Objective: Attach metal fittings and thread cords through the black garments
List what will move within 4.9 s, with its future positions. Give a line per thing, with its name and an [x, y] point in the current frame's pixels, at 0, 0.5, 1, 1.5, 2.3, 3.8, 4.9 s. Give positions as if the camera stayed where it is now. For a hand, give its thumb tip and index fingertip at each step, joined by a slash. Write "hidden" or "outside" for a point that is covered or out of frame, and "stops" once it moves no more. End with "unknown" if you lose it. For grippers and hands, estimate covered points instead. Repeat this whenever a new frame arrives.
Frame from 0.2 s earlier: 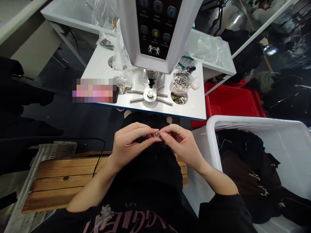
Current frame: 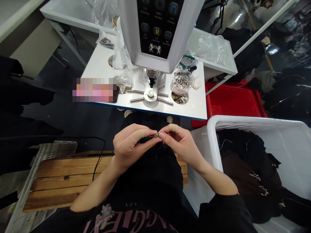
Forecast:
small silver metal fitting: [157, 135] [161, 136] [157, 132] [154, 129] [150, 92] stops
left hand: [158, 139]/[156, 133] [160, 142]/[165, 134] [158, 138]/[158, 131] [155, 134]/[156, 128] [155, 129]/[156, 129] [153, 127]/[155, 128] [153, 127]/[154, 128]
right hand: [160, 136]/[158, 137] [162, 135]/[164, 138] [164, 132]/[160, 131] [159, 130]/[156, 130] [154, 95]/[154, 95] [152, 93]/[154, 94] [151, 92]/[153, 94]

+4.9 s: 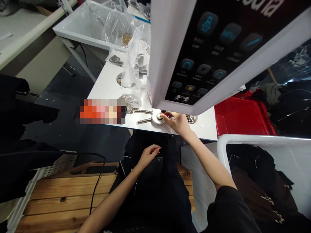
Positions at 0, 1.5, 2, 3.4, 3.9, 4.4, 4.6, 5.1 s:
black zippered garment: [151, 181] [151, 186] [155, 165] [151, 164] [152, 164] [153, 161] stops
left hand: [160, 149]/[161, 149] [132, 173]/[133, 170] [154, 145]/[151, 137] [154, 112]/[152, 112] [153, 115]/[154, 117] [158, 111]/[158, 116] [158, 110]/[157, 111] [158, 110]/[158, 114]
right hand: [162, 115]/[162, 116] [168, 178]/[160, 177] [182, 143]/[180, 138] [167, 114]/[166, 116] [166, 115]/[163, 118] [165, 114]/[162, 116] [165, 113]/[168, 118] [166, 113]/[166, 117]

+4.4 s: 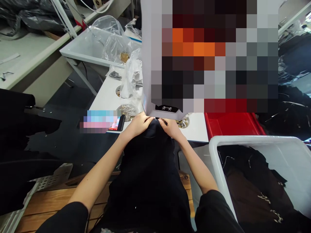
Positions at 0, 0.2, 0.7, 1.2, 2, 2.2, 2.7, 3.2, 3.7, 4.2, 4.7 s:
small silver metal fitting: hidden hidden hidden hidden hidden hidden [155, 122] [155, 143] [155, 182] [140, 209] outside
black zippered garment: [151, 167] [151, 167] [150, 166] [150, 166] [148, 176] [149, 177] [148, 176] [152, 190] [154, 201] [147, 193] [136, 197]
left hand: [153, 118]/[153, 122] [153, 117]/[152, 118] [153, 117]/[153, 120] [152, 118]/[154, 119] [155, 125]/[154, 122] [155, 125]/[154, 122] [155, 125]/[154, 121] [141, 140]/[146, 141] [136, 178]/[138, 184] [145, 191]/[143, 188] [156, 168]/[155, 169]
right hand: [159, 120]/[157, 122] [159, 119]/[162, 124] [160, 119]/[160, 123] [159, 120]/[156, 120] [159, 124]/[155, 120] [159, 124]/[155, 120] [159, 124]/[156, 121] [167, 141]/[163, 141] [168, 177]/[164, 182] [155, 205]/[148, 207] [146, 206]/[140, 205]

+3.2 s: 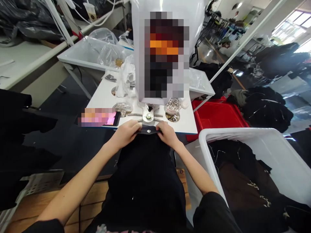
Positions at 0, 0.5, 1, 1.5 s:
small silver metal fitting: [149, 131] [149, 163] [137, 193] [131, 222]
black zippered garment: [147, 172] [149, 180] [143, 178] [133, 186]
left hand: [136, 129]/[141, 130] [132, 161]/[134, 166] [141, 173]/[139, 173] [151, 159]/[151, 161]
right hand: [159, 130]/[156, 130] [162, 161]/[158, 166] [151, 190]/[145, 192] [142, 187]/[136, 186]

